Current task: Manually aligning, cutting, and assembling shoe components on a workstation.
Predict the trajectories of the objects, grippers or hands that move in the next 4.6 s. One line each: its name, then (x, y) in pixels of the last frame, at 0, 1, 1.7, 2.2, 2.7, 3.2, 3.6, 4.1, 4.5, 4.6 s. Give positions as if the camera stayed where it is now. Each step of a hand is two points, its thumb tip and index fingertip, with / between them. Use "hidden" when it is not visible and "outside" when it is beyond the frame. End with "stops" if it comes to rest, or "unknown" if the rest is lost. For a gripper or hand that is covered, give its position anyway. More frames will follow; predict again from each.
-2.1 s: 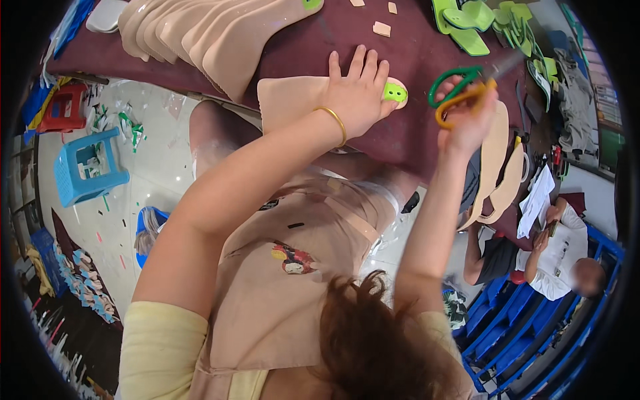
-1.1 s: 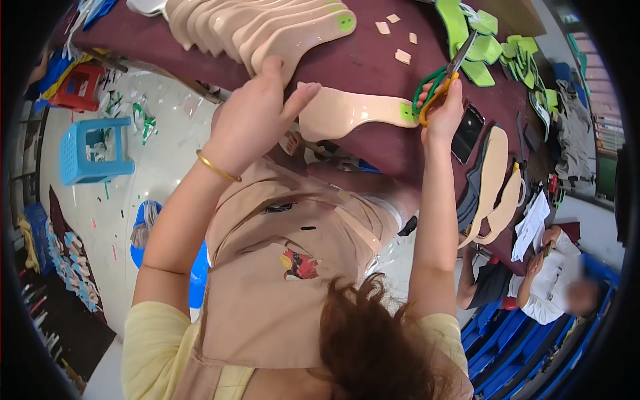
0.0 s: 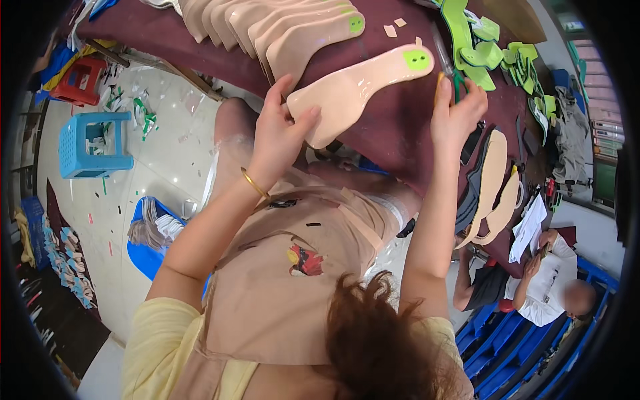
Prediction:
scissors with green and yellow handles: (449, 76) (437, 83) stops
beige covered insole with green heel: (352, 88) (311, 48) (313, 42) stops
beige leather cover piece: (492, 175) (492, 175) (492, 175) (492, 170) (491, 175) (495, 177) (493, 209) (502, 198) (502, 277) (503, 323)
left hand: (315, 110)/(291, 81) (290, 103)/(280, 70) (328, 134)/(336, 124) (468, 184)/(475, 178) (483, 161)/(488, 150) (485, 179)/(489, 173) (478, 199)/(486, 189) (487, 194)/(495, 186) (481, 200)/(489, 183) (481, 199)/(489, 181)
right hand: (446, 79)/(465, 87) (312, 57)/(315, 54) (476, 145)/(479, 143) (483, 165)/(488, 170) (481, 163)/(484, 167) (495, 180)/(492, 181) (498, 238)/(497, 238) (508, 205)/(509, 208) (504, 304)/(506, 302) (496, 353)/(499, 349)

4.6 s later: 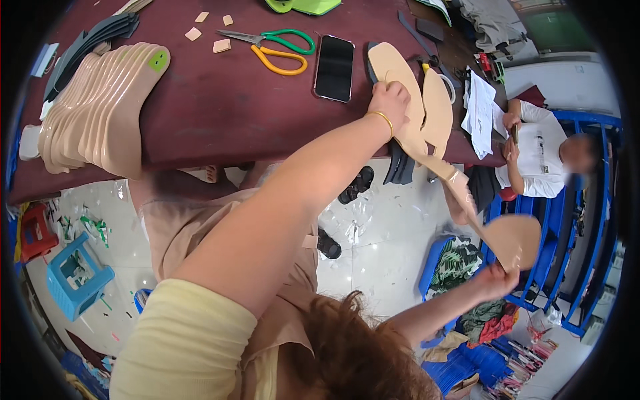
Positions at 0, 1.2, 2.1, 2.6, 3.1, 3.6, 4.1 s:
beige leather cover piece: (505, 235) (210, 110) (151, 126) stops
green insole with white printed underside: hidden outside (186, 155) (185, 196) (188, 187) (185, 123) (191, 176)
left hand: (404, 120)/(403, 96) (200, 100)/(191, 82) (124, 132)/(191, 90) (154, 154)/(214, 120) (145, 145)/(218, 104) (109, 101)/(163, 58) (162, 101)/(192, 69)
right hand: (513, 270)/(515, 264) outside (238, 129)/(254, 90) (178, 141)/(177, 130) (202, 136)/(194, 132) (378, 252)/(383, 251) (362, 205)/(368, 193)

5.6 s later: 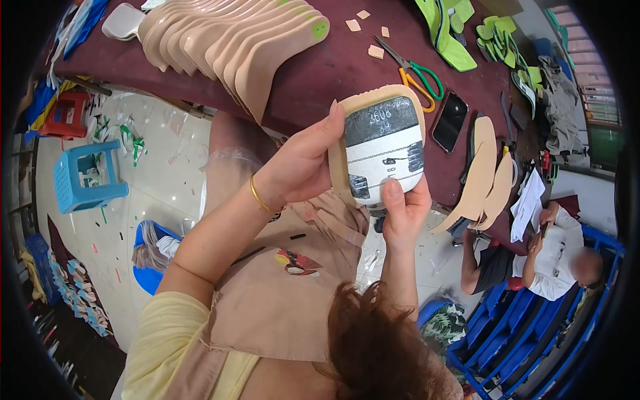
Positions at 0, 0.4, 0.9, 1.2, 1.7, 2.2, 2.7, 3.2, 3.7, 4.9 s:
beige leather cover piece: (339, 160) (338, 159) (322, 147) (321, 155) (369, 130) (374, 132) (332, 132) (419, 138) (342, 130) (354, 131)
green insole with white printed underside: (382, 165) (381, 160) (366, 158) (365, 165) (389, 155) (395, 148) (370, 138) (375, 124) (355, 107) (377, 122)
left hand: (335, 100)/(386, 109) (349, 104)/(391, 113) (359, 77)/(386, 84) (358, 85)/(378, 91) (368, 137)/(376, 133) (366, 153)/(371, 151) (359, 78)/(398, 96) (322, 74)/(371, 90) (384, 117)/(388, 99) (388, 152)/(396, 136)
right hand: (390, 182)/(394, 162) (385, 173)/(389, 156) (381, 170)/(373, 147) (378, 175)/(367, 155) (421, 134)/(409, 113) (425, 144)/(412, 114) (385, 160)/(380, 134) (352, 145)/(367, 131) (382, 128)/(381, 104) (397, 130)/(383, 146)

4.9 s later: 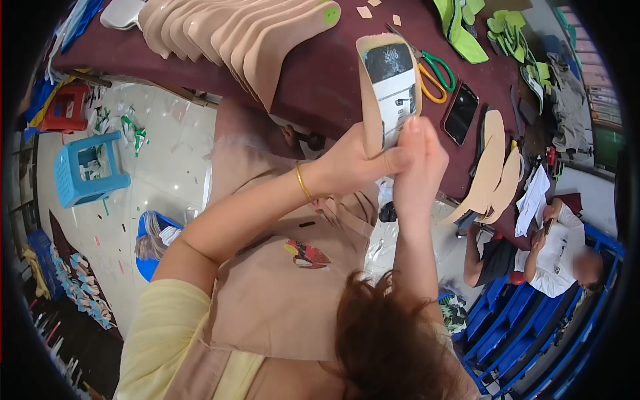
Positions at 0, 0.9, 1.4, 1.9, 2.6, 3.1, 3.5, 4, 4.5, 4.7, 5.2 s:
scissors with green and yellow handles: (425, 63) (425, 63) (425, 63) (425, 63) (425, 63) (425, 63) (425, 63) (425, 63) (425, 63) (425, 63) (424, 124)
beige leather cover piece: (371, 120) (342, 123) (349, 129) (406, 151) (357, 71) (348, 69) (344, 126) (320, 186) (333, 191) (322, 178) (306, 184)
green insole with white printed underside: (395, 112) (367, 148) (380, 133) (420, 142) (375, 99) (371, 98) (367, 132) (337, 171) (342, 178) (329, 169) (310, 174)
left hand: (408, 144)/(414, 127) (364, 105)/(391, 120) (386, 147)/(393, 146) (376, 165)/(385, 135) (406, 137)/(421, 132) (400, 136)/(409, 128) (403, 166)/(398, 147) (389, 154)/(376, 143) (390, 135)/(386, 132) (376, 120)/(373, 124) (339, 74)/(347, 92)
right hand: (415, 121)/(399, 137) (386, 143)/(371, 135) (430, 130)/(390, 126) (445, 112)/(421, 102) (418, 164)/(428, 162) (429, 166)/(425, 176) (455, 179)/(453, 174) (422, 173)/(422, 171) (395, 141)/(393, 146) (384, 125)/(382, 126) (394, 145)/(414, 95)

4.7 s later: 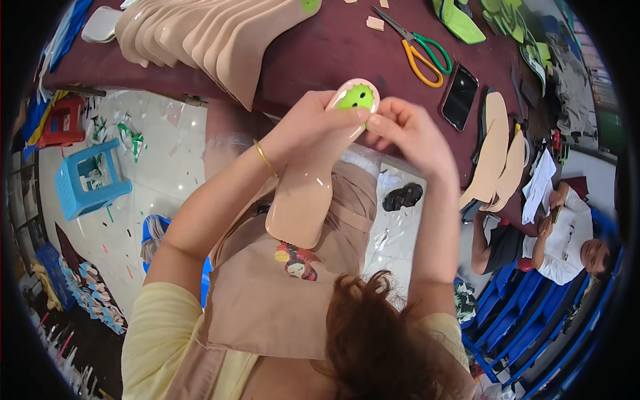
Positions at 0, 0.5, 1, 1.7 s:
scissors with green and yellow handles: (414, 43) (418, 111) (397, 78) (385, 27)
beige leather cover piece: (312, 175) (292, 183) (302, 176) (331, 171)
green insole with white printed underside: (318, 165) (295, 172) (304, 166) (332, 156)
left hand: (364, 109)/(363, 114) (319, 63)/(329, 82) (320, 61)/(338, 74) (335, 61)/(354, 71)
right hand: (374, 114)/(374, 115) (385, 135)/(405, 79) (381, 92)/(400, 66) (366, 87)/(364, 101)

